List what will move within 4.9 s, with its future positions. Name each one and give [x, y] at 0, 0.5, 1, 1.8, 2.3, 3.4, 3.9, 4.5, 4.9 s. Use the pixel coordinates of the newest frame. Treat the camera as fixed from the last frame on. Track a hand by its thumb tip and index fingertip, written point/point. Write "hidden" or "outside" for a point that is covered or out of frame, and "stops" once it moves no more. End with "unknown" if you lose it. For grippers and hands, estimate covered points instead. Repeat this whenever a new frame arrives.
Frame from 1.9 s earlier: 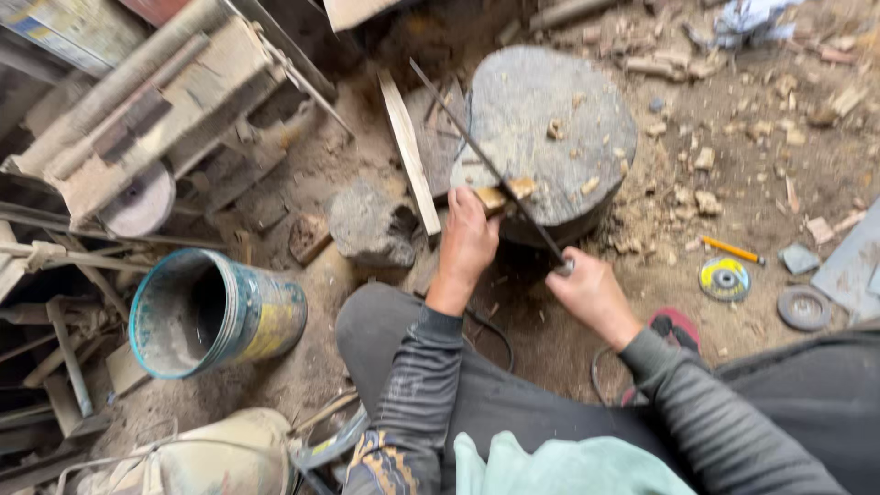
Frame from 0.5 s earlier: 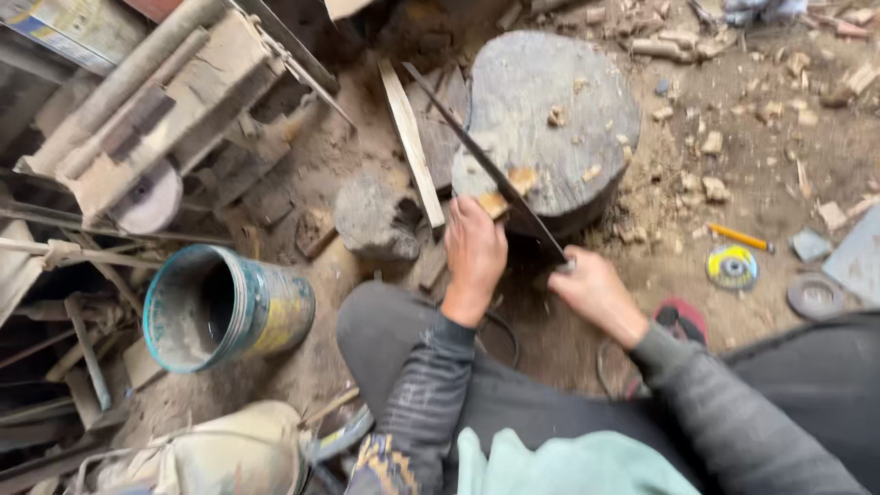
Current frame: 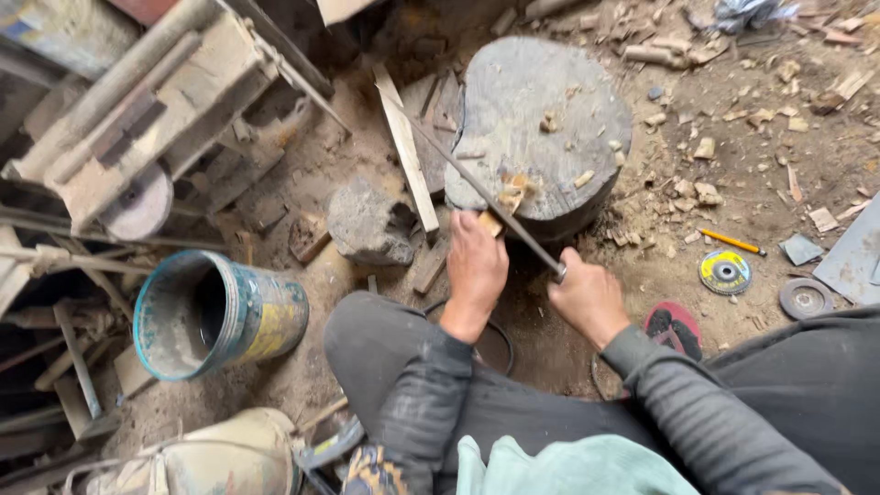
machete with wooden handle: [488, 199] [582, 145] [610, 133] [606, 135] [530, 134] [503, 155] [502, 176] [504, 157] [454, 155]
rough yellow-brown wood block: [492, 220] [523, 175] [517, 177] [509, 181] [506, 184] [497, 174] [506, 193] [505, 183] [512, 192]
left hand: [497, 235]/[477, 221] [510, 215]/[510, 180] [543, 146]/[518, 123] [503, 196]/[484, 178] [512, 192]/[484, 175] [498, 204]/[483, 186] [488, 202]/[483, 180] [499, 203]/[483, 187] [503, 208]/[487, 195]
right hand: [551, 280]/[565, 276] [578, 267]/[598, 274] [602, 252]/[618, 260] [587, 263]/[605, 273] [568, 260]/[572, 250] [550, 272]/[548, 260] [553, 255]/[556, 247] [551, 259]/[558, 256] [550, 267]/[564, 269]

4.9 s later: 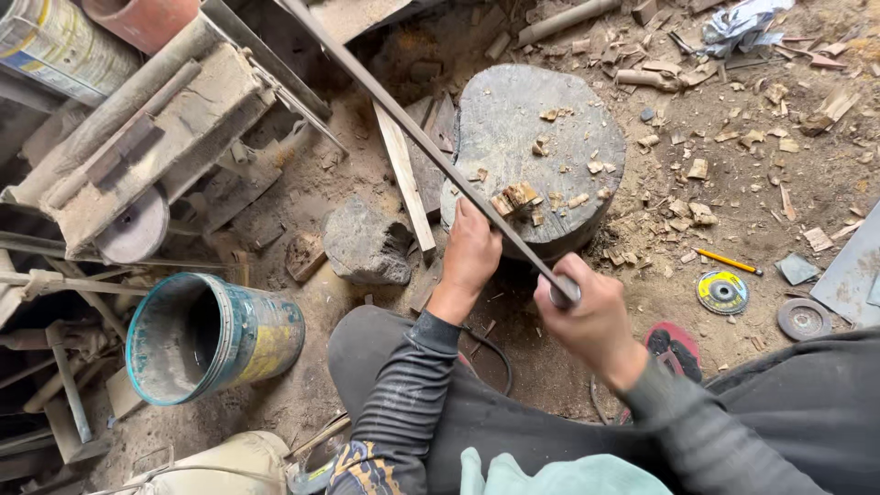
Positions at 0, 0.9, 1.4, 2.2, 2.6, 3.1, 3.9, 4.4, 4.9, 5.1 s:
machete with wooden handle: [447, 168] [516, 183] [501, 182] [551, 186] [528, 173] [485, 169] [508, 176] [555, 186] [561, 179] [550, 178]
rough yellow-brown wood block: [505, 203] [500, 203] [503, 204] [507, 198] [504, 201] [503, 200] [503, 199] [502, 201] [507, 221] [508, 223]
left hand: [495, 220]/[479, 207] [500, 216]/[477, 201] [494, 217]/[480, 199] [498, 218]/[479, 201] [494, 221]/[480, 199] [496, 220]/[478, 204] [500, 221]/[473, 208] [501, 223]/[469, 209] [498, 252]/[479, 236] [503, 260]/[471, 231]
right hand: [543, 278]/[558, 281] [535, 280]/[545, 276] [543, 268]/[555, 265] [566, 271]/[572, 270] [557, 268]/[575, 276] [546, 276]/[564, 280] [547, 271]/[555, 265] [561, 269]/[567, 264] [562, 264]/[569, 262] [559, 263]/[574, 252]

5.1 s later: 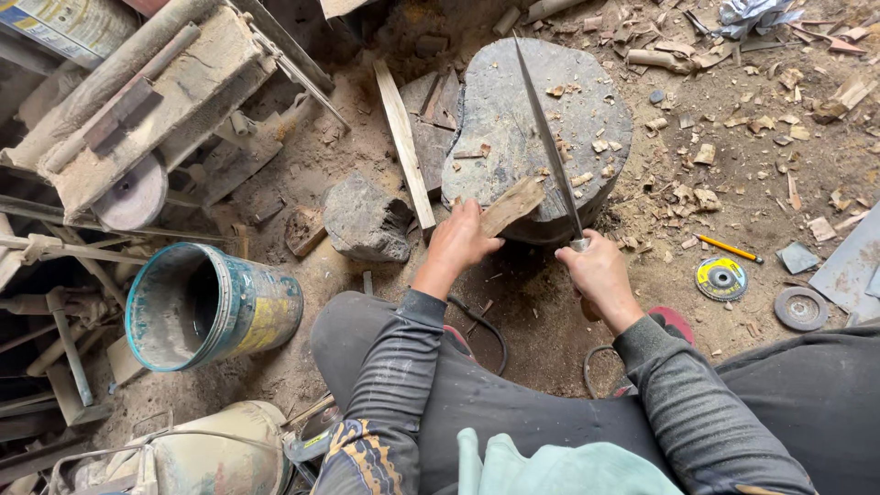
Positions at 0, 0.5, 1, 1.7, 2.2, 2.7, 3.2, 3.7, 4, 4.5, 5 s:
machete with wooden handle: [554, 162] [525, 179] [598, 137] [551, 192] [643, 117] [529, 136] [532, 183] [576, 143] [546, 177] [548, 181] [570, 164]
rough yellow-brown wood block: [509, 208] [464, 186] [504, 175] [508, 183] [510, 194] [501, 177] [501, 198] [509, 200] [508, 199] [510, 203] [508, 210]
left hand: [502, 244]/[472, 214] [454, 207]/[441, 188] [508, 185]/[488, 165] [496, 174]/[488, 182] [493, 185]/[484, 192] [490, 195]/[480, 194] [486, 196]/[478, 200] [498, 202]/[484, 204] [494, 204]/[483, 208] [496, 210]/[482, 209] [502, 214]/[489, 209]
right hand: [559, 249]/[574, 238] [553, 274]/[561, 263] [605, 250]/[610, 250] [576, 265]/[586, 270] [594, 242]/[604, 254] [562, 247]/[580, 258] [571, 264]/[577, 265] [576, 250]/[588, 266] [566, 272]/[570, 270] [584, 264]/[590, 263] [580, 263]/[587, 266]

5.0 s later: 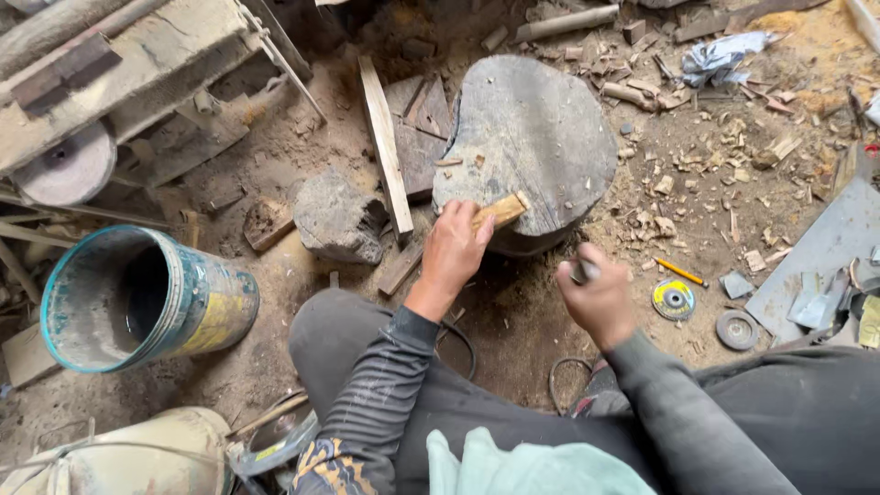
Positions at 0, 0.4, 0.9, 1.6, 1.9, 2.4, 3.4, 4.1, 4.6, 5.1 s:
machete with wooden handle: [557, 172] [518, 180] [536, 207] [528, 196] [523, 183] [516, 197] [698, 136] [523, 203] [557, 158] [515, 180]
left hand: [492, 217]/[477, 211] [498, 227]/[478, 206] [494, 222]/[478, 198] [478, 231]/[474, 206] [482, 240]/[478, 220] [468, 226]/[471, 214] [472, 223]/[474, 214] [464, 223]/[467, 208] [506, 234]/[485, 226] [505, 220]/[473, 217]
right hand: [562, 268]/[567, 271] [549, 269]/[562, 250] [559, 274]/[566, 263] [561, 270]/[572, 268] [559, 274]/[567, 270] [552, 272]/[561, 267] [586, 254]/[589, 264] [546, 271]/[553, 257] [563, 267]/[566, 264] [555, 276]/[560, 270]

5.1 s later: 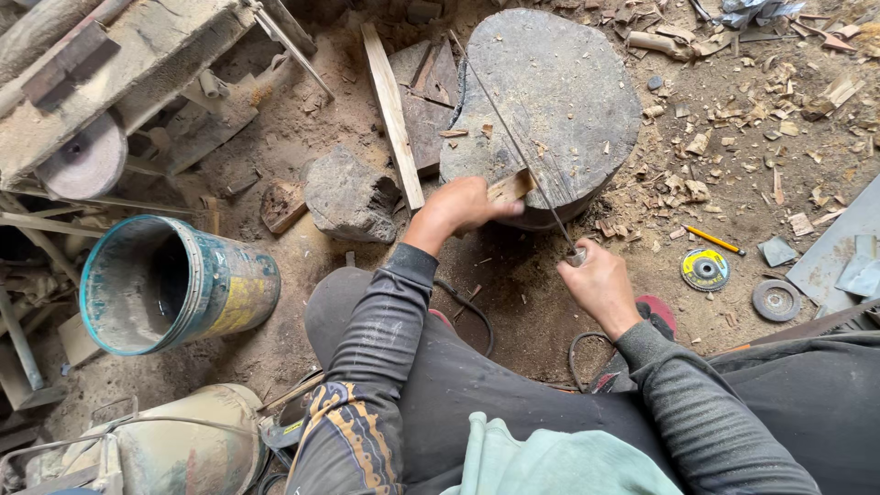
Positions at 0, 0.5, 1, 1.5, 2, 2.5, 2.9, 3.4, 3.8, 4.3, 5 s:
machete with wooden handle: [525, 165] [566, 167] [591, 127] [520, 146] [538, 181] [526, 197] [545, 167] [531, 177] [519, 180] [514, 156] [575, 170]
rough yellow-brown wood block: [507, 188] [508, 198] [506, 199] [506, 196] [502, 193] [503, 209] [463, 196] [387, 223] [368, 252] [372, 266] [372, 266]
pale rectangular wood block: [395, 258] [395, 258] [395, 258] [395, 258] [395, 258] [395, 258] [395, 258] [395, 258] [395, 258] [393, 215] [458, 193]
left hand: [513, 207]/[481, 204] [502, 223]/[486, 213] [497, 225]/[476, 221] [503, 220]/[480, 213] [499, 223]/[478, 211] [493, 230]/[476, 216] [452, 171]/[483, 205] [396, 217]/[406, 228] [382, 269]/[355, 258] [410, 244]/[405, 232] [430, 192]/[436, 201]
right hand: [566, 266]/[573, 258] [573, 254]/[582, 262] [574, 262]/[583, 273] [558, 266]/[560, 250] [560, 277]/[567, 278] [550, 276]/[555, 275] [557, 267]/[567, 275] [518, 254]/[531, 261] [496, 254]/[510, 256] [498, 247]/[513, 245] [566, 245]/[567, 246]

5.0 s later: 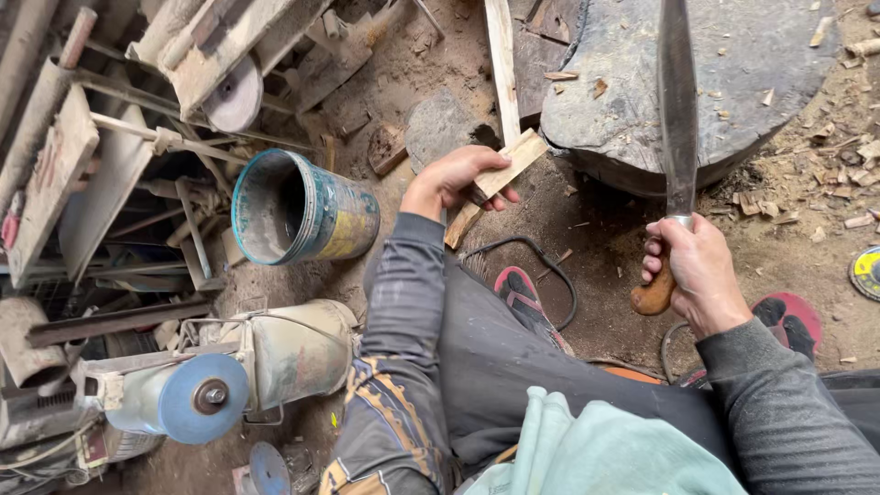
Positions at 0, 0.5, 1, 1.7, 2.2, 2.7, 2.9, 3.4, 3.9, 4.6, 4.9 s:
machete with wooden handle: [679, 138] [652, 156] [642, 145] [642, 145] [638, 143] [645, 141] [646, 137] [645, 140] [651, 132] [627, 142] [610, 125]
pale rectangular wood block: [506, 166] [587, 138] [566, 127] [569, 127] [595, 137] [549, 122] [547, 116] [573, 125] [595, 153] [568, 136] [584, 126]
left hand: [506, 157]/[513, 167] [559, 135]/[553, 107] [564, 115]/[569, 111] [579, 131]/[564, 105] [590, 146]/[581, 121] [532, 123]/[535, 119] [536, 129]/[534, 125] [564, 141]/[560, 122] [602, 170]/[577, 137] [533, 112]/[557, 117] [578, 144]/[550, 119]
right hand: [655, 225]/[657, 227] [639, 253]/[649, 253] [630, 255]/[637, 254] [631, 255]/[639, 258] [630, 253]/[637, 254] [639, 247]/[646, 246] [641, 248]/[647, 246] [638, 245]/[647, 247] [642, 241]/[650, 244] [643, 242]/[657, 244] [631, 240]/[647, 233]

